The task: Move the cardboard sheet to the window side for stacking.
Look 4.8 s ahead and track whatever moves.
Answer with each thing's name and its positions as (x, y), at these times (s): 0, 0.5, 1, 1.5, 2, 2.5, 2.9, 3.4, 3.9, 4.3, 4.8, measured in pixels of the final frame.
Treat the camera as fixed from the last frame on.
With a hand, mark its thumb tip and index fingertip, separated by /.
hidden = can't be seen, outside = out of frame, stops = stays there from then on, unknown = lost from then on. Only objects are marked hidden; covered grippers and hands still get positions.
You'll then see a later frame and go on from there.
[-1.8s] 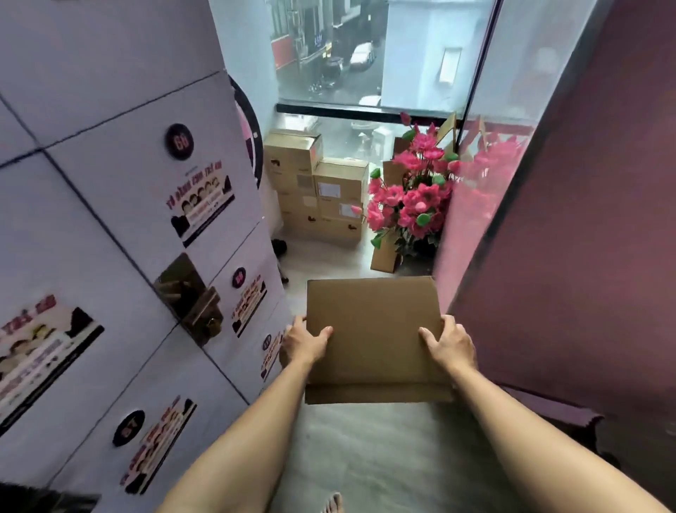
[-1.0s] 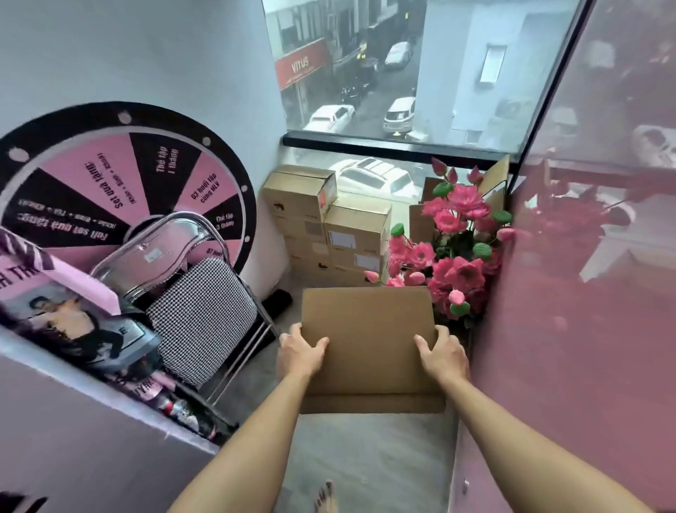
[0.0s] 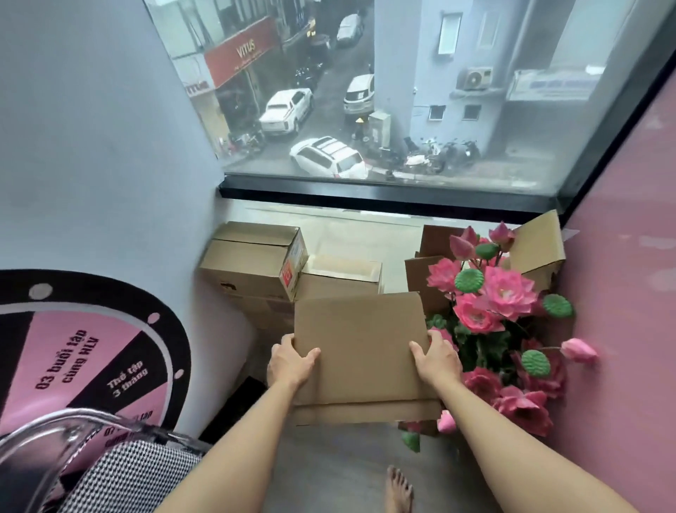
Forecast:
flat brown cardboard sheet: (362, 356) (355, 295) (345, 280) (345, 287) (344, 291) (339, 283) (342, 283) (342, 283) hidden hidden hidden
left hand: (317, 343)/(292, 334) (318, 277)/(302, 273) (316, 263)/(305, 257) (324, 277)/(309, 267) (334, 297)/(338, 279) (327, 289)/(333, 273) (354, 280)/(359, 272) (407, 411)/(413, 399) outside outside unknown
right hand: (411, 340)/(427, 332) (392, 282)/(406, 281) (374, 273)/(387, 273) (371, 282)/(384, 280) (367, 296)/(383, 294) (364, 291)/(379, 287) (385, 297)/(400, 296) (427, 473)/(445, 492) outside outside unknown

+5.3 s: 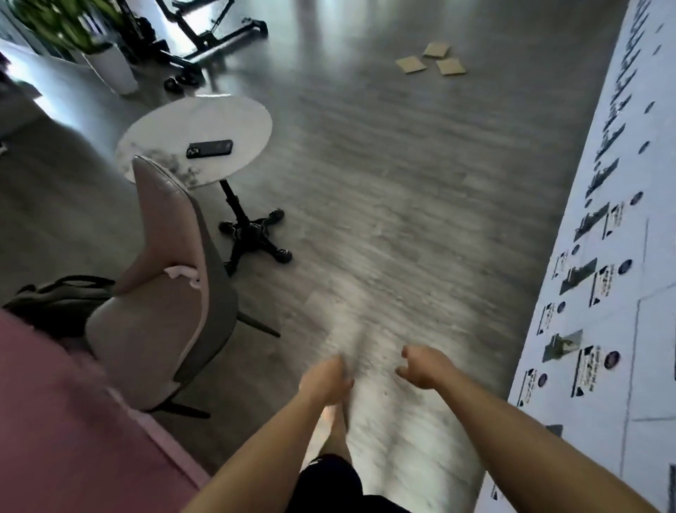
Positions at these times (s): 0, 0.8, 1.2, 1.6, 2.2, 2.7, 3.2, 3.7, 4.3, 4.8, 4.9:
left hand: (352, 377)/(339, 370) (424, 169)/(415, 172) (438, 126)/(429, 130) (454, 75)/(448, 81) (476, 32)/(468, 39) (455, 6)/(451, 13) outside outside outside outside outside
right hand: (395, 366)/(404, 355) (453, 184)/(461, 189) (460, 127)/(466, 133) (474, 74)/(480, 81) (492, 37)/(497, 43) (475, 5)/(480, 11) outside/(475, 0) outside outside stops

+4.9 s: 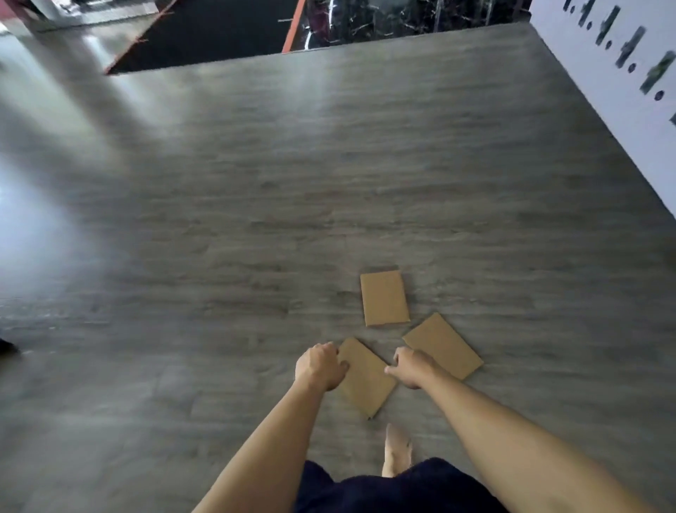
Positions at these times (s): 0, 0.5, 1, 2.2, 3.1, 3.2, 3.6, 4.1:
flat brown cardboard sheet: (365, 378) (365, 378) (365, 378) (359, 374) (409, 375) (430, 388) outside outside
left hand: (346, 356)/(334, 347) (329, 308)/(326, 307) (340, 317)/(339, 314) (345, 366)/(331, 348) (382, 345)/(380, 328) (406, 353)/(406, 335) (535, 463)/(532, 426) outside
right hand: (384, 365)/(397, 361) (369, 335)/(376, 338) (376, 355)/(385, 364) (373, 390)/(388, 398) (431, 412)/(450, 421) (458, 439)/(480, 452) outside outside

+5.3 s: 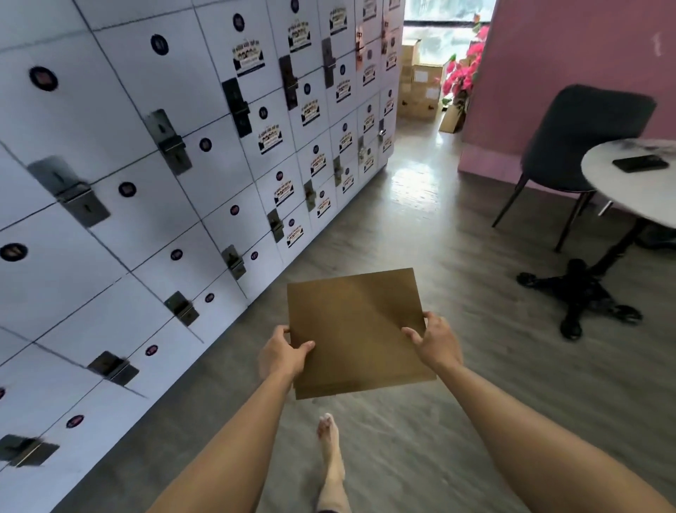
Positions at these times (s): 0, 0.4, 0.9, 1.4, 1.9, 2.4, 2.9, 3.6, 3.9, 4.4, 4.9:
flat brown cardboard sheet: (358, 332) (373, 246) (421, 185) (416, 140) (435, 109) (445, 84) (443, 61) (433, 44) stops
left hand: (314, 339)/(290, 330) (335, 240)/(320, 235) (392, 168)/(382, 165) (393, 128)/(382, 128) (417, 96)/(407, 97) (428, 73)/(419, 76) (427, 54)/(419, 57) (421, 37)/(413, 41) (420, 36)/(413, 40) (423, 32)/(417, 36) (423, 34)/(419, 37)
right hand: (405, 326)/(423, 316) (408, 239)/(425, 237) (452, 178)/(467, 180) (441, 133)/(453, 134) (458, 100)/(469, 101) (464, 76)/(473, 79) (460, 51)/(468, 53) (448, 34)/(453, 37) (446, 35)/(451, 38) (447, 30)/(452, 34) (447, 36)/(451, 40)

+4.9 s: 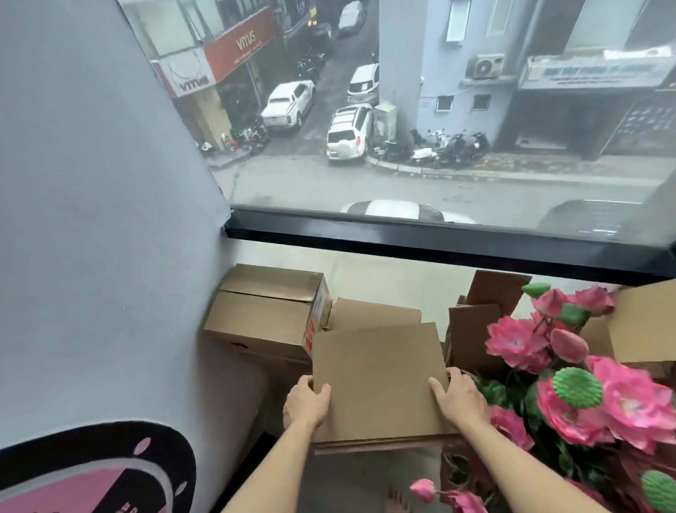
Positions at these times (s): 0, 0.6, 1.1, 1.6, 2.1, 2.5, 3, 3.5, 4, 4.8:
flat brown cardboard sheet: (381, 385) (383, 347) (377, 338) (372, 339) (373, 336) (373, 336) (373, 336) hidden hidden hidden
left hand: (327, 381)/(316, 377) (338, 331)/(331, 328) (347, 333)/(336, 321) (351, 345)/(354, 330) (362, 340)/(363, 336) (398, 390)/(393, 383) outside outside unknown
right hand: (431, 375)/(447, 372) (422, 345)/(437, 347) (415, 345)/(429, 347) (406, 350)/(421, 350) (406, 364)/(421, 368) (430, 421)/(448, 434) outside outside unknown

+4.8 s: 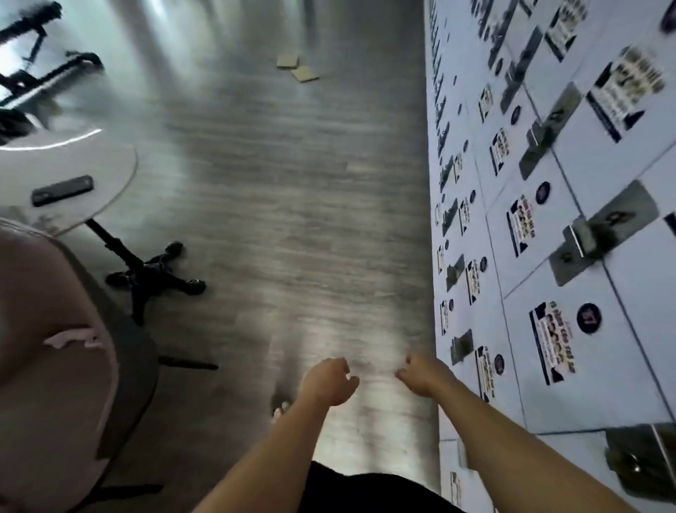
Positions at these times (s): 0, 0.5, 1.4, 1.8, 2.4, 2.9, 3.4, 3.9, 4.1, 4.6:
left hand: (353, 372)/(342, 366) (253, 287)/(247, 291) (234, 155)/(230, 161) (219, 115)/(217, 121) (210, 75)/(207, 81) (202, 50)/(200, 57) (225, 27)/(225, 32) (226, 11)/(226, 15) (224, 5)/(224, 10) outside/(228, 5)
right hand: (391, 367)/(404, 361) (280, 287)/(294, 285) (258, 159)/(268, 162) (231, 117)/(244, 121) (224, 77)/(233, 82) (219, 49)/(228, 54) (239, 29)/(247, 35) (241, 15)/(249, 20) (238, 6)/(246, 11) outside/(246, 3)

